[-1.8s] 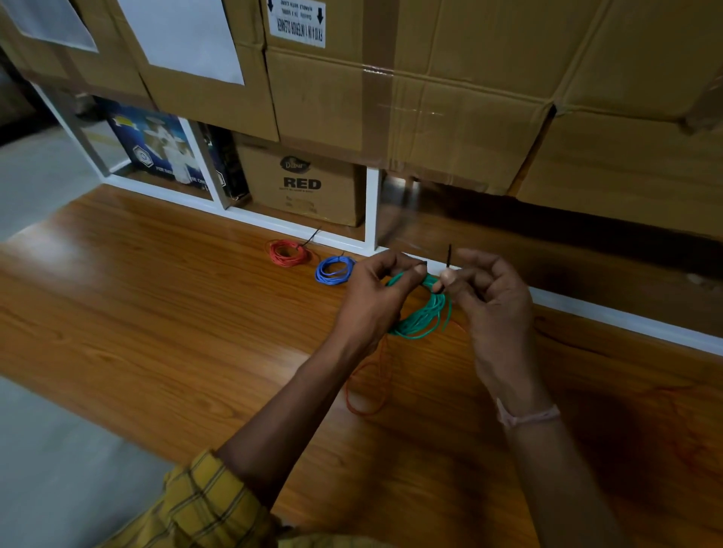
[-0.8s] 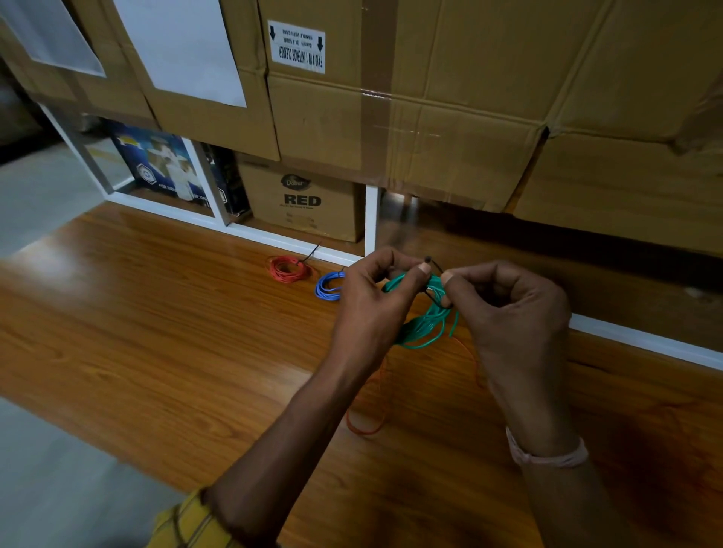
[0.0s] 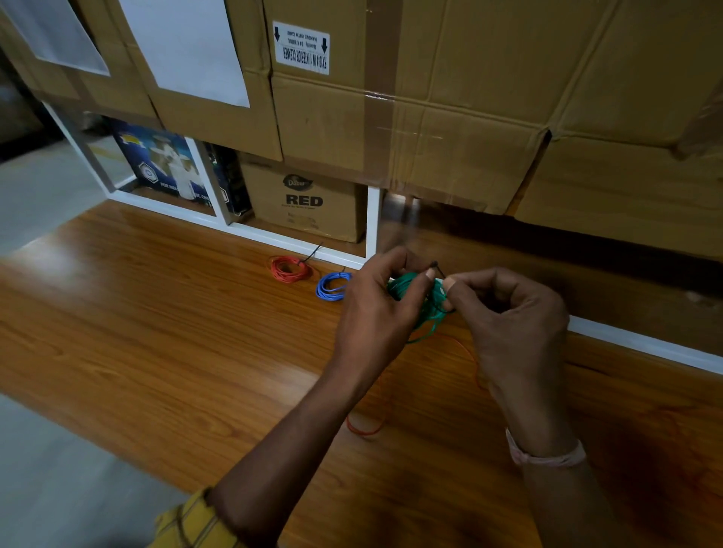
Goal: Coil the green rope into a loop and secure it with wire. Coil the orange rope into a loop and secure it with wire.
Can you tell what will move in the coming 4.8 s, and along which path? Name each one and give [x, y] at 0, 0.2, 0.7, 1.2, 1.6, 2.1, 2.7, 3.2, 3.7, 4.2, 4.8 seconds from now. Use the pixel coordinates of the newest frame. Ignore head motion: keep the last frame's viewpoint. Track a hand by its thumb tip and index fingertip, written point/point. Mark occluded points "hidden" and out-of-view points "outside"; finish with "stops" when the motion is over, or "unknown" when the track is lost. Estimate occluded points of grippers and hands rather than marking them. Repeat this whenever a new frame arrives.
green rope: [420, 303] [420, 301] [417, 304] [419, 303] [420, 304] [411, 317] [406, 330] [397, 340] [399, 354] [385, 320] [375, 291]
black wire tie: [438, 271] [439, 271] [442, 280] [441, 284] [442, 282] [440, 295] [438, 292] [442, 289] [426, 310] [380, 287] [369, 276]
left hand: [429, 273]/[424, 278] [428, 278]/[427, 277] [429, 284]/[428, 282] [429, 283]/[429, 279] [429, 287]/[432, 281] [426, 301]/[426, 299] [425, 295]/[424, 299] [408, 311]/[410, 309] [410, 326]/[402, 328] [376, 304]/[378, 303] [361, 336]/[360, 333]
right hand: [455, 280]/[453, 280] [457, 279]/[454, 282] [460, 287]/[457, 290] [457, 291]/[452, 294] [458, 287]/[453, 296] [455, 281]/[446, 271] [441, 295]/[449, 294] [479, 268]/[473, 269] [439, 288]/[439, 275] [397, 326]/[399, 318] [422, 322]/[427, 309]

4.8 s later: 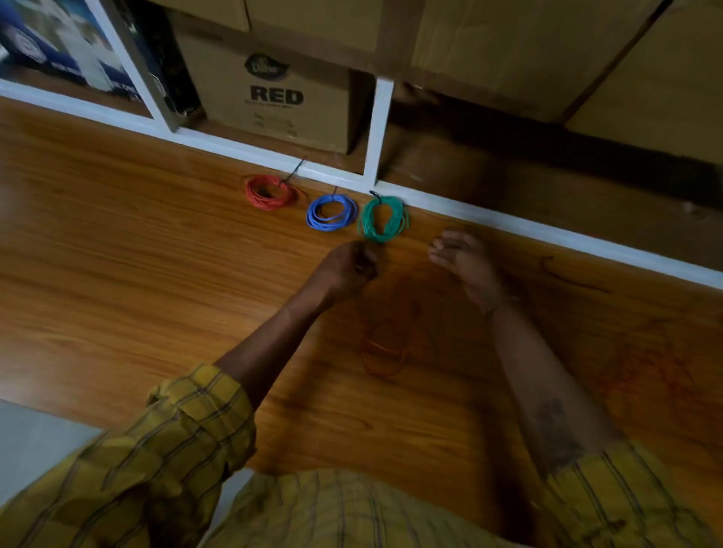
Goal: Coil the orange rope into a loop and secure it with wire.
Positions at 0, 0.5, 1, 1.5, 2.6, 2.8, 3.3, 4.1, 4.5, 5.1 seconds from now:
orange rope: [387, 345] [412, 354] [488, 323] [481, 360] [427, 342] [426, 325] [469, 286] [409, 340] [491, 310] [408, 283]
left hand: [371, 275]/[370, 271] [410, 330]/[404, 317] [474, 339]/[475, 332] [427, 295]/[427, 302] [425, 295]/[423, 297] [426, 294]/[413, 293] [409, 292]/[403, 311] [404, 251]/[401, 211] [423, 307]/[441, 297] [412, 260]/[439, 236]
right hand: [439, 254]/[442, 239] [451, 344]/[450, 329] [516, 324]/[503, 285] [535, 386]/[545, 381] [394, 358]/[396, 349] [432, 329]/[421, 364] [541, 289]/[536, 337] [412, 376]/[408, 370] [559, 295]/[540, 311] [413, 327]/[397, 344]

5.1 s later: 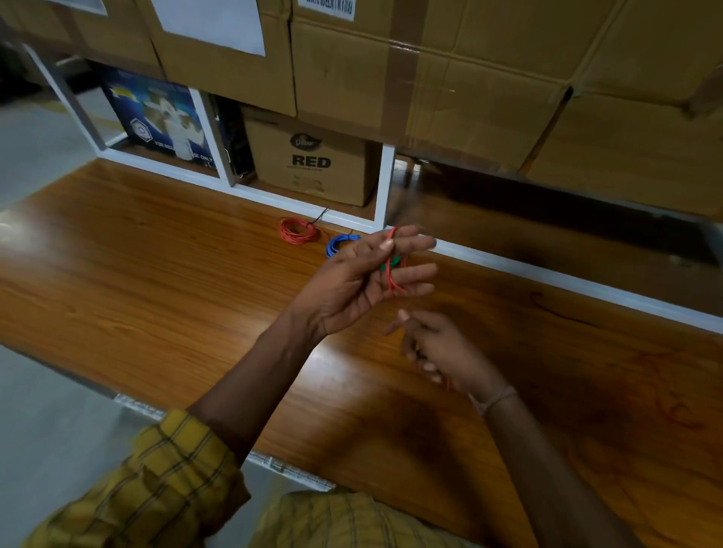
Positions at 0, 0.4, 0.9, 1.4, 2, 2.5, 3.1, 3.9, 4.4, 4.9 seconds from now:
orange rope: [392, 269] [373, 292] [398, 311] [383, 290] [404, 327] [376, 266] [407, 316] [391, 322] [391, 302] [380, 288]
left hand: [392, 247]/[416, 236] [371, 260]/[375, 253] [400, 302]/[429, 309] [387, 274]/[404, 262] [396, 284]/[444, 322] [337, 220]/[409, 247] [389, 263]/[440, 320] [385, 270]/[429, 316] [318, 225]/[433, 285] [339, 227]/[408, 259]
right hand: [399, 314]/[387, 331] [398, 349]/[399, 356] [436, 271]/[435, 284] [379, 372]/[384, 376] [440, 280]/[441, 288] [379, 382]/[378, 384] [444, 272]/[444, 278] [436, 331]/[441, 336] [413, 315]/[407, 323] [385, 375]/[397, 373]

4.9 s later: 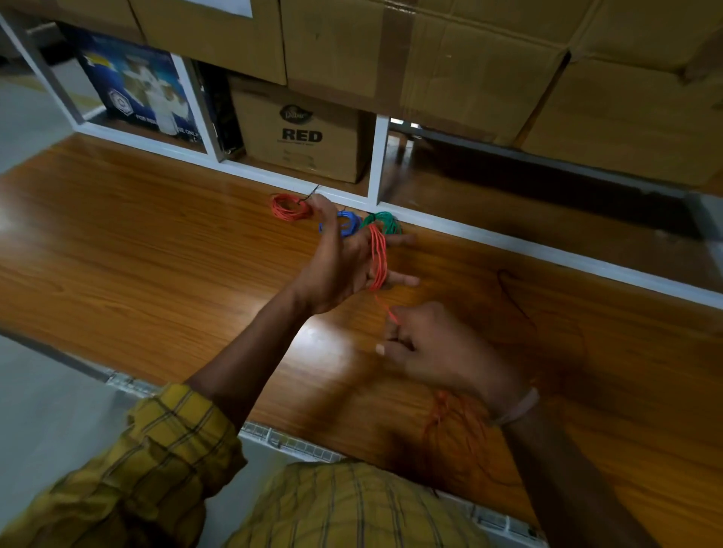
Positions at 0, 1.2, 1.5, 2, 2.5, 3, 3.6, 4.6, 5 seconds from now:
orange rope: [377, 258] [371, 208] [357, 222] [389, 286] [354, 222] [374, 270] [373, 253] [379, 254] [353, 251]
left hand: [336, 193]/[404, 230] [275, 149]/[411, 174] [345, 185]/[359, 198] [362, 220]/[424, 286] [304, 175]/[384, 211] [367, 237]/[387, 287] [333, 195]/[396, 234] [322, 181]/[424, 241] [356, 211]/[394, 260]
right hand: [384, 342]/[395, 341] [373, 313]/[372, 332] [392, 341]/[373, 307] [453, 215]/[443, 225] [361, 333]/[362, 355] [465, 203]/[451, 224] [363, 332]/[362, 352] [376, 302]/[365, 317] [396, 323]/[397, 320]

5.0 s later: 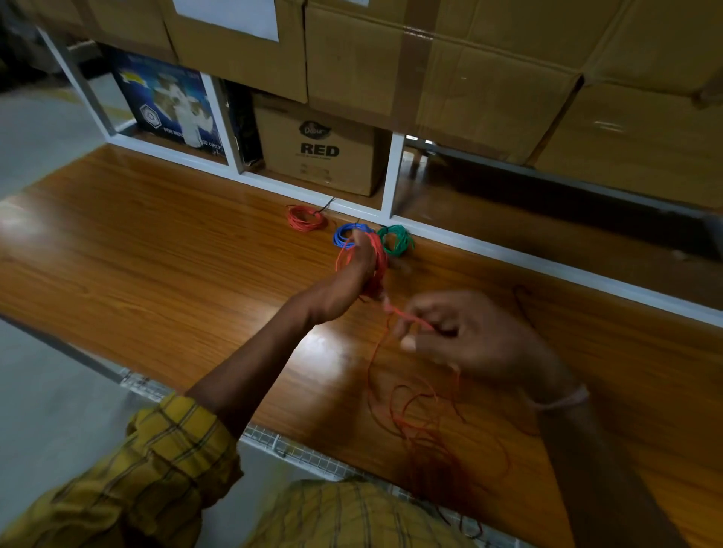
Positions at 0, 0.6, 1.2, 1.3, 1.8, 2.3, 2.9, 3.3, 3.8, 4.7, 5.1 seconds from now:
orange rope: [367, 263] [404, 270] [357, 239] [362, 248] [403, 261] [353, 235] [393, 297] [386, 243] [374, 258] [389, 231] [358, 238]
left hand: [371, 225]/[406, 273] [342, 198]/[443, 261] [388, 230]/[391, 254] [392, 237]/[397, 277] [340, 182]/[441, 262] [340, 196]/[384, 231] [365, 220]/[427, 304] [333, 186]/[421, 237] [385, 234]/[388, 297] [342, 183]/[427, 220] [387, 260]/[373, 239]
right hand: [407, 335]/[408, 332] [411, 288]/[404, 302] [420, 325]/[415, 313] [433, 300]/[425, 298] [416, 285]/[407, 299] [403, 362]/[380, 320] [445, 254]/[442, 258] [376, 332]/[366, 342] [455, 301]/[437, 294] [396, 323]/[383, 310] [425, 283]/[415, 295]

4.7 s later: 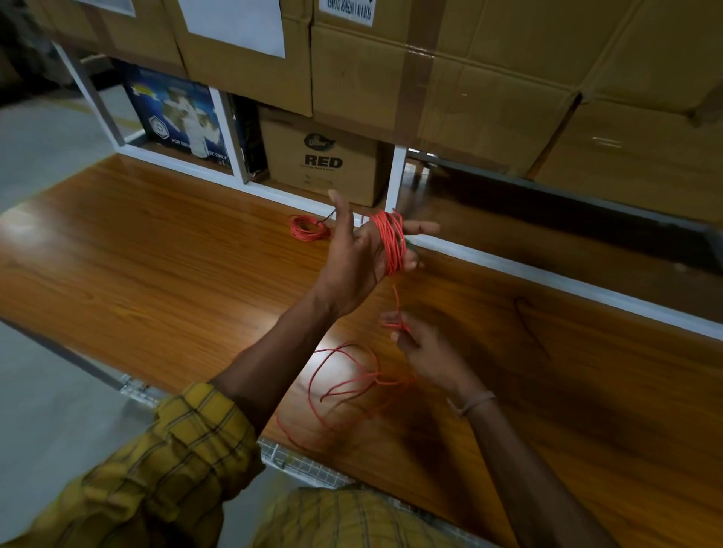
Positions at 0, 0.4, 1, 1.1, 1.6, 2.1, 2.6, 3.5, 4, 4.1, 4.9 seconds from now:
orange rope: [391, 242] [360, 248] [378, 278] [373, 275] [370, 274] [375, 268] [384, 266] [380, 253] [376, 273] [378, 279] [401, 253]
left hand: [344, 196]/[428, 232] [388, 270]/[375, 249] [385, 300]/[391, 275] [381, 296]/[382, 277] [376, 297]/[379, 278] [383, 289]/[381, 275] [390, 292]/[390, 276] [387, 269]/[385, 269] [384, 289]/[375, 289] [385, 298]/[379, 301] [383, 232]/[389, 236]
right hand: [396, 333]/[384, 320] [426, 294]/[416, 306] [434, 293]/[424, 296] [429, 288]/[419, 295] [430, 282]/[426, 294] [447, 267]/[430, 284] [393, 270]/[393, 279] [391, 330]/[383, 335] [492, 227]/[475, 234] [489, 222]/[473, 230] [438, 285]/[444, 290]

